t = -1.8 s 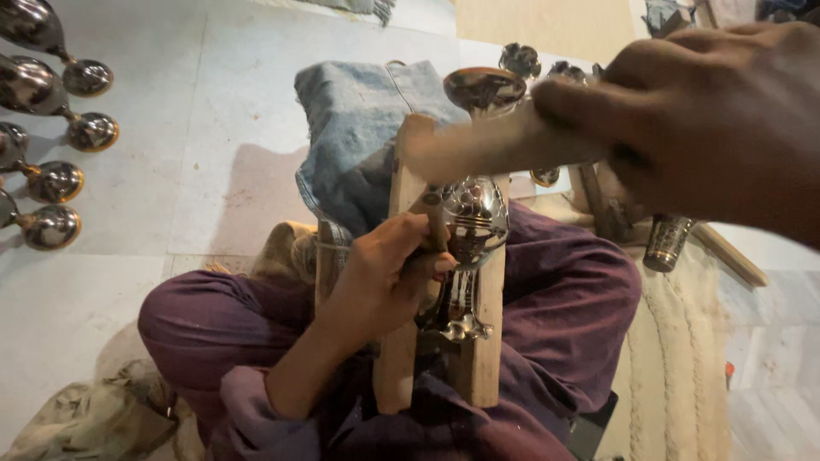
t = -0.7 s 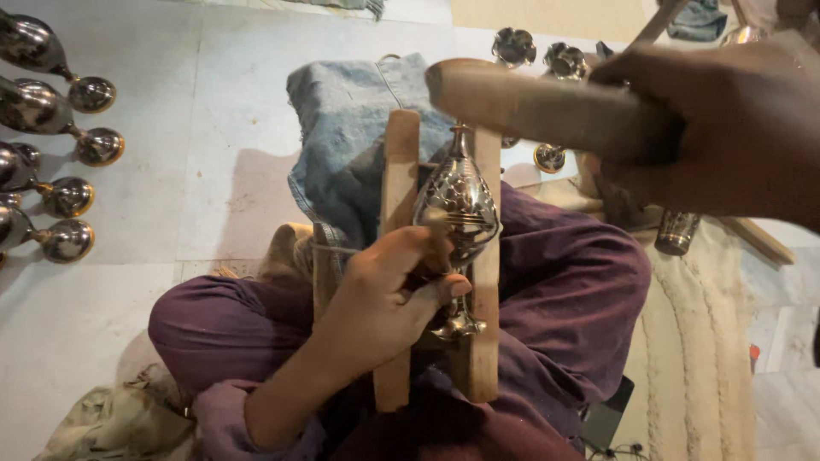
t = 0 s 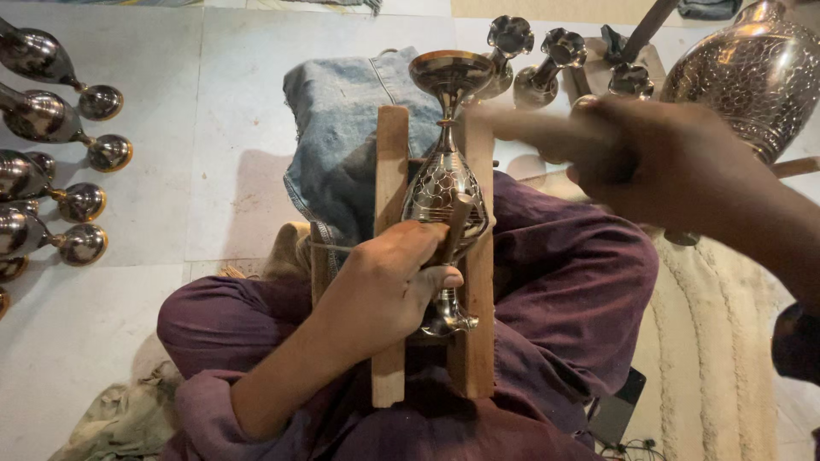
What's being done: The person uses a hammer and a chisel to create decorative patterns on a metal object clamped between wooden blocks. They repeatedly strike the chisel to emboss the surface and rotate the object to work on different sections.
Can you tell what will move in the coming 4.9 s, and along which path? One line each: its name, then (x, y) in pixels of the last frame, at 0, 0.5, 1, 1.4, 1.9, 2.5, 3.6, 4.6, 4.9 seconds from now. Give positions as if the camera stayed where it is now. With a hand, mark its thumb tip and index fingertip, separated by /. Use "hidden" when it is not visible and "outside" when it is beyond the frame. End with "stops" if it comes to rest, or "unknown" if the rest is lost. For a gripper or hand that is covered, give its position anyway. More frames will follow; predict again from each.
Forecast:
wooden mallet stick: (577, 136) (568, 182) (575, 184) (541, 79) (498, 135) (621, 198) (674, 156) (678, 159) (647, 160)
metal chisel: (454, 233) (452, 248) (459, 257) (429, 238) (416, 243) (495, 245) (517, 178) (487, 172) (503, 180)
left hand: (461, 278)/(445, 240) (460, 284)/(439, 254) (454, 289)/(454, 254) (447, 271)/(437, 244) (447, 265)/(417, 252) (463, 281)/(478, 247) (476, 220)/(475, 193) (477, 215)/(460, 196) (482, 214)/(483, 191)
right hand: (585, 165)/(574, 126) (600, 196)/(592, 154) (611, 193)/(608, 144) (577, 159)/(559, 70) (586, 155)/(565, 113) (623, 243)/(624, 182) (648, 205)/(688, 185) (684, 198)/(715, 159) (675, 181)/(710, 135)

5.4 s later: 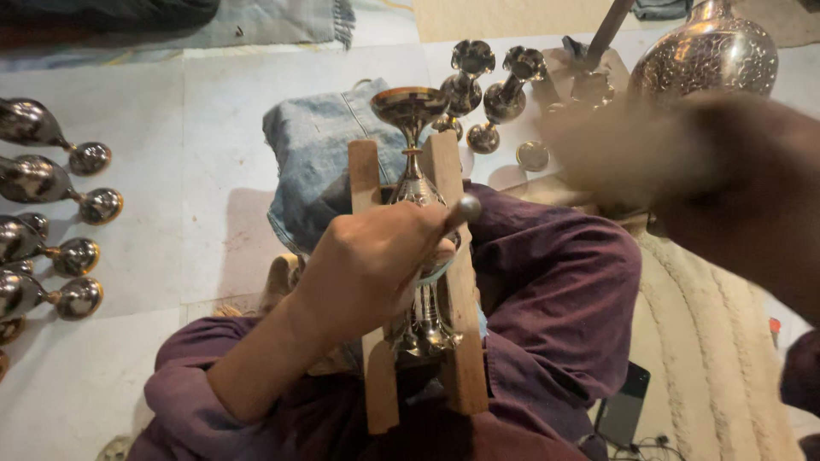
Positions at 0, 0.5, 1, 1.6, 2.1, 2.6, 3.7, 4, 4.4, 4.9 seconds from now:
wooden mallet stick: (634, 154) (648, 130) (638, 90) (599, 107) (567, 122) (564, 141) (448, 100) (452, 52) (494, 85) (366, 64)
metal chisel: (455, 222) (456, 193) (436, 207) (413, 201) (421, 205) (407, 246) (389, 227) (383, 204) (391, 201) (373, 215)
left hand: (450, 253)/(453, 214) (448, 231)/(455, 192) (442, 237)/(438, 198) (434, 233)/(429, 189) (433, 235)/(421, 203) (423, 251)/(422, 238) (418, 244)/(392, 228) (408, 229)/(394, 209) (418, 231)/(399, 217) (402, 226)/(390, 225)
right hand: (674, 184)/(673, 131) (657, 157)/(676, 117) (689, 134)/(681, 84) (675, 132)/(671, 91) (681, 114)/(654, 55) (651, 135)/(625, 91) (571, 110)/(543, 59) (572, 105)/(555, 58) (585, 58)/(564, 20) (538, 87)/(517, 58)

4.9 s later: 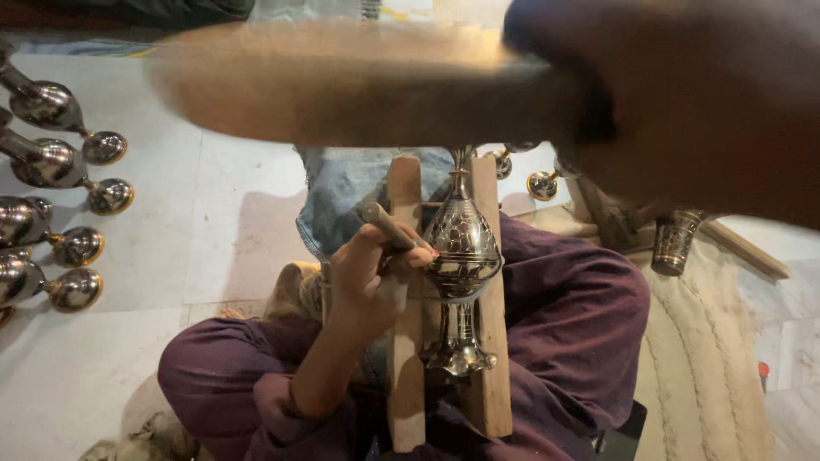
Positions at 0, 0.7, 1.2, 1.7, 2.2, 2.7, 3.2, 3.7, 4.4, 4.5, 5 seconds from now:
wooden mallet stick: (410, 87) (431, 86) (612, 128) (537, 324) (548, 277) (572, 187) (615, 167) (639, 133) (635, 161) (616, 158) (647, 139)
metal chisel: (393, 230) (400, 235) (320, 138) (417, 85) (468, 170) (463, 190) (476, 200) (472, 221) (450, 193) (459, 200) (471, 207)
small engraved metal vase: (460, 247) (460, 247) (460, 247) (456, 246) (477, 257) stops
left hand: (421, 244)/(409, 241) (429, 255)/(418, 250) (363, 161)/(347, 144) (414, 109)/(415, 98) (474, 224)/(453, 190) (463, 240)/(456, 201) (467, 238)/(455, 217) (465, 256)/(465, 227) (456, 235)/(442, 205) (462, 238)/(452, 216) (467, 244)/(471, 209)
right hand: (572, 125)/(555, 97) (572, 141)/(557, 83) (585, 260)/(611, 224) (517, 371)/(505, 340) (525, 336)/(521, 305) (573, 232)/(597, 197) (610, 204)/(628, 165) (612, 196)/(643, 165) (637, 206)/(664, 156) (635, 217)/(657, 157) (624, 191)/(648, 153)

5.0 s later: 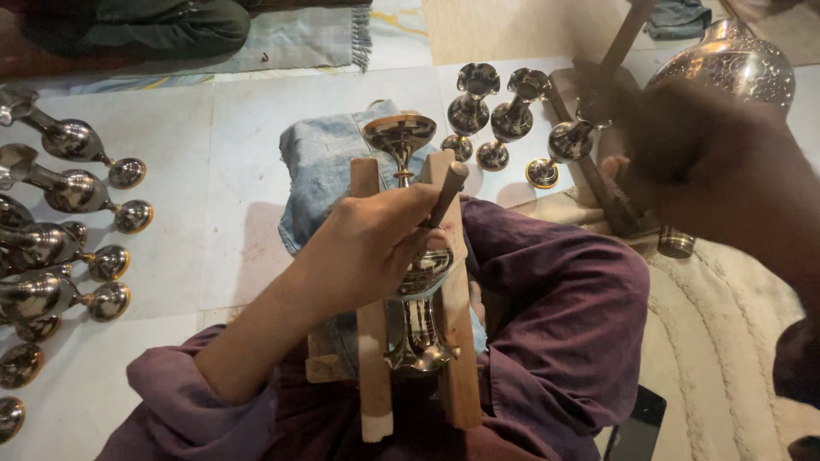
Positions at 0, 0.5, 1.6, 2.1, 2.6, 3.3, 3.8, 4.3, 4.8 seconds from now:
wooden mallet stick: (634, 115) (603, 92) (582, 198) (549, 207) (570, 166) (577, 218) (533, 316) hidden hidden
metal chisel: (443, 201) (427, 227) (456, 271) (437, 270) (422, 290) (465, 274) (367, 272) (396, 304) (385, 152)
small engraved metal vase: (418, 259) (418, 259) (418, 259) (418, 259) (418, 259) (418, 259) (418, 259) (399, 253) (415, 348)
thin grey strap loop: (413, 295) (413, 295) (413, 295) (413, 295) (413, 295) (413, 295) (422, 255) (430, 223) (437, 196)
left hand: (443, 238)/(443, 203) (433, 249)/(428, 210) (430, 302)/(449, 259) (438, 298)/(430, 260) (431, 316)/(422, 273) (437, 317)/(449, 277) (386, 281)/(379, 263) (395, 310)/(398, 288) (387, 167)/(378, 164)
right hand: (613, 172)/(638, 129) (608, 150)/(613, 99) (595, 245)/(592, 166) (593, 230)/(577, 169) (592, 219)/(584, 130) (593, 253)/(578, 184) (539, 372)/(542, 308) (452, 376)/(427, 333) (490, 444)/(495, 436)

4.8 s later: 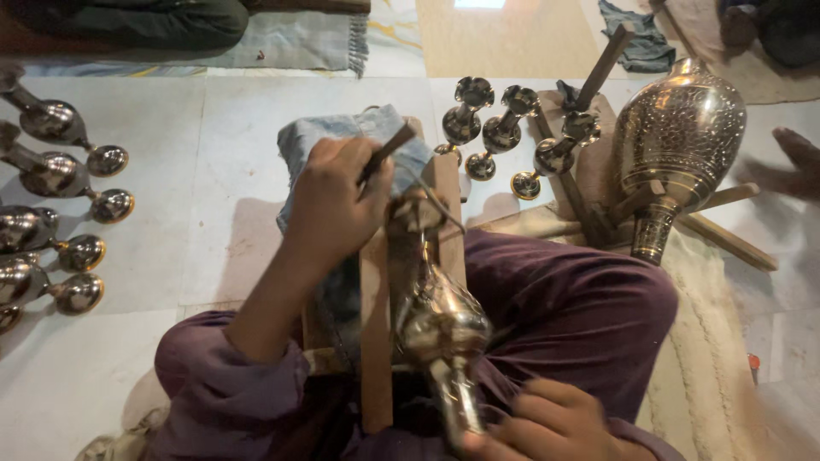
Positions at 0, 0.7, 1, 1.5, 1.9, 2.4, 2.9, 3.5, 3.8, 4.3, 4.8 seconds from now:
wooden mallet stick: hidden hidden hidden hidden hidden (540, 310) (576, 203) (570, 198) (578, 189) (557, 186) (521, 204)
metal chisel: (384, 154) (349, 259) (357, 222) (427, 187) (468, 200) (465, 198) (465, 200) (463, 210) (456, 205) (445, 190) (462, 202)
small engraved metal vase: (439, 320) (420, 353) (433, 351) (441, 338) stops
thin grey strap loop: (433, 199) (411, 257) (414, 260) (341, 277) stops
left hand: (386, 168)/(377, 165) (353, 271)/(366, 247) (365, 234)/(373, 215) (438, 218)/(429, 196) (464, 226)/(456, 200) (441, 225)/(447, 199) (439, 215)/(445, 202) (443, 230)/(443, 212) (430, 235)/(436, 210) (427, 223)/(423, 200) (438, 230)/(439, 210)
right hand: (477, 438)/(482, 429) (503, 440)/(490, 435) (498, 418)/(487, 410) (438, 310)/(437, 298) (392, 304)/(389, 274) (512, 331)/(520, 282) (556, 236)/(591, 184) (550, 235)/(568, 185) (550, 231)/(576, 182) (557, 222)/(580, 175) (531, 233)/(540, 188)

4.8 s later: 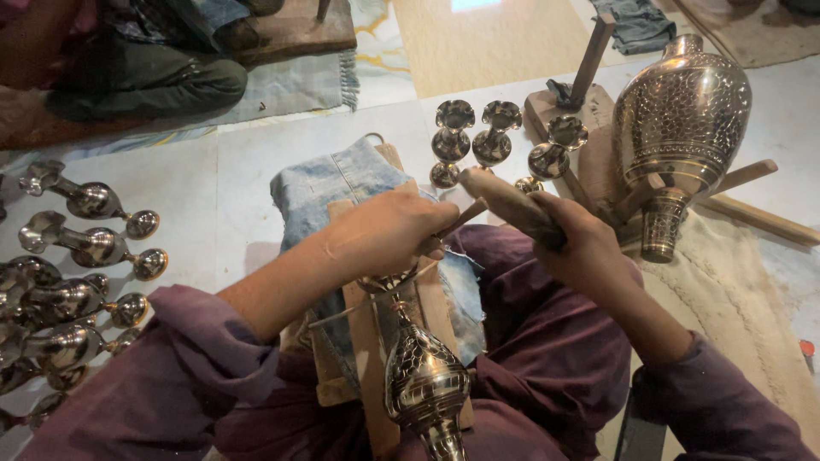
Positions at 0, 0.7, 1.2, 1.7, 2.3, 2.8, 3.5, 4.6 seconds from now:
wooden mallet stick: (523, 211) (575, 195) (567, 210) (535, 199) (557, 194) (572, 140) (535, 194) (506, 187)
metal chisel: (457, 222) (447, 233) (431, 225) (442, 222) (429, 238) (428, 222) (421, 251) (395, 257)
left hand: (437, 252)/(436, 232) (432, 262)/(424, 243) (420, 253)/(418, 237) (425, 256)/(421, 234) (422, 267)/(411, 248) (414, 253)/(415, 232) (419, 271)/(408, 257) (400, 269)/(400, 256)
right hand: (538, 238)/(540, 193) (541, 224)/(553, 187) (546, 220)/(574, 183) (537, 215)/(557, 172) (544, 216)/(548, 188) (537, 197)/(556, 145) (539, 185)/(539, 147) (511, 173)/(512, 133)

